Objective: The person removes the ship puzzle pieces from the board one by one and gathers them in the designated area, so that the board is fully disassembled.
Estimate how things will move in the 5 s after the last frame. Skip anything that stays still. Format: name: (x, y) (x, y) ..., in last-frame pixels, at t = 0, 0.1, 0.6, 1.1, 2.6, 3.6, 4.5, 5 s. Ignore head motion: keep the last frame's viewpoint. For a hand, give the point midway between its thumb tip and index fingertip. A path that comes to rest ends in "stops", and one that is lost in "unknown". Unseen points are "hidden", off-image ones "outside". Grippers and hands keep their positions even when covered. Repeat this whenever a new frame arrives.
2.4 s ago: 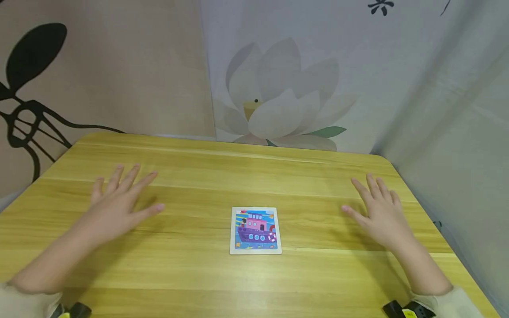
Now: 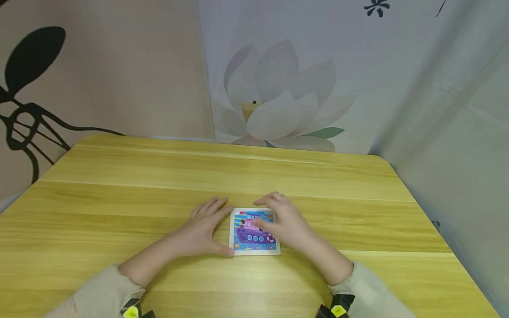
blue striped corner puzzle piece: (241, 218) (241, 218) (241, 218) (240, 218) (240, 218) (242, 214) (284, 207) (292, 210)
right hand: (248, 213) (245, 214) (235, 217) (233, 218) (233, 216) (239, 209) (279, 203) (288, 206)

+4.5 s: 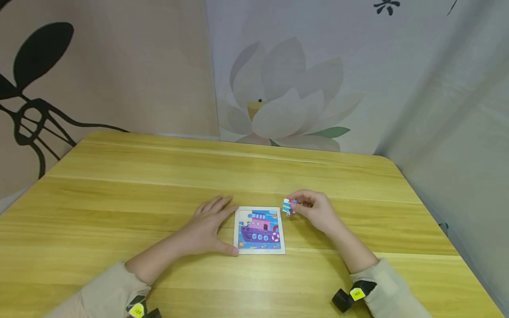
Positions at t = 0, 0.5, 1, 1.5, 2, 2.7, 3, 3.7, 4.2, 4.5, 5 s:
right hand: (284, 203) (292, 205) (290, 210) (289, 206) (275, 208) (253, 216) (250, 217) stops

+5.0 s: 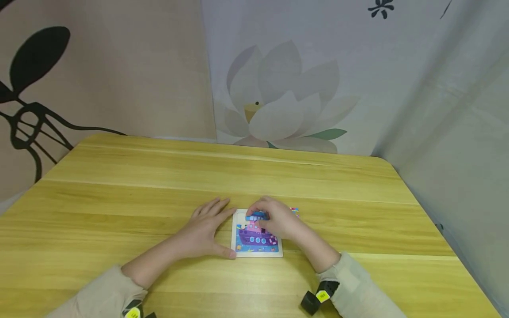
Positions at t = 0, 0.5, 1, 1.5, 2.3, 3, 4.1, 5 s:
puzzle piece with cabin windows: (255, 218) (256, 217) (255, 217) (262, 211) (294, 208) (311, 212) stops
right hand: (246, 219) (249, 218) (250, 214) (259, 208) (292, 204) (309, 208) (308, 207) (280, 214)

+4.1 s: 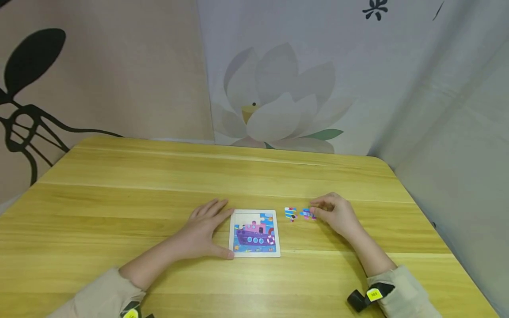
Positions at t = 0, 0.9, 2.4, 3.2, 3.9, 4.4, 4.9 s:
blue sky corner puzzle piece: (266, 219) (266, 219) (268, 219) (268, 218) (269, 217) (278, 211) (298, 209)
right hand: (306, 206) (278, 213) (259, 224) (258, 218) (262, 216) (274, 209) (293, 204)

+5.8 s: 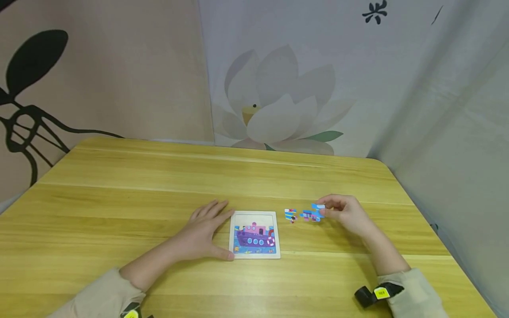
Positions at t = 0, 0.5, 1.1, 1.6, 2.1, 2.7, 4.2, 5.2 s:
right hand: (313, 207) (320, 210) (321, 213) (320, 212) (311, 206) (286, 215) (242, 233) (241, 233)

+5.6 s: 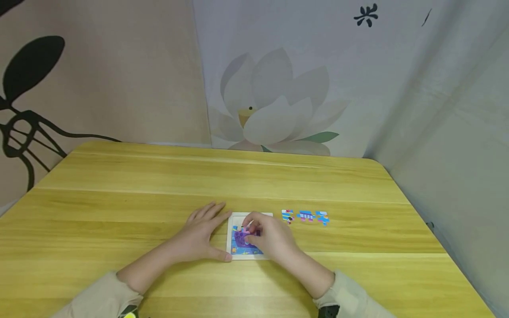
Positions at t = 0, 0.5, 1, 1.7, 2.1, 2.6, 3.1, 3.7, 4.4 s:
purple ship bow puzzle piece: (240, 234) (240, 234) (244, 232) (266, 230) (279, 230) (291, 233) stops
right hand: (240, 234) (240, 231) (245, 229) (266, 228) (279, 228) (290, 228) (291, 231) (291, 231) (274, 226)

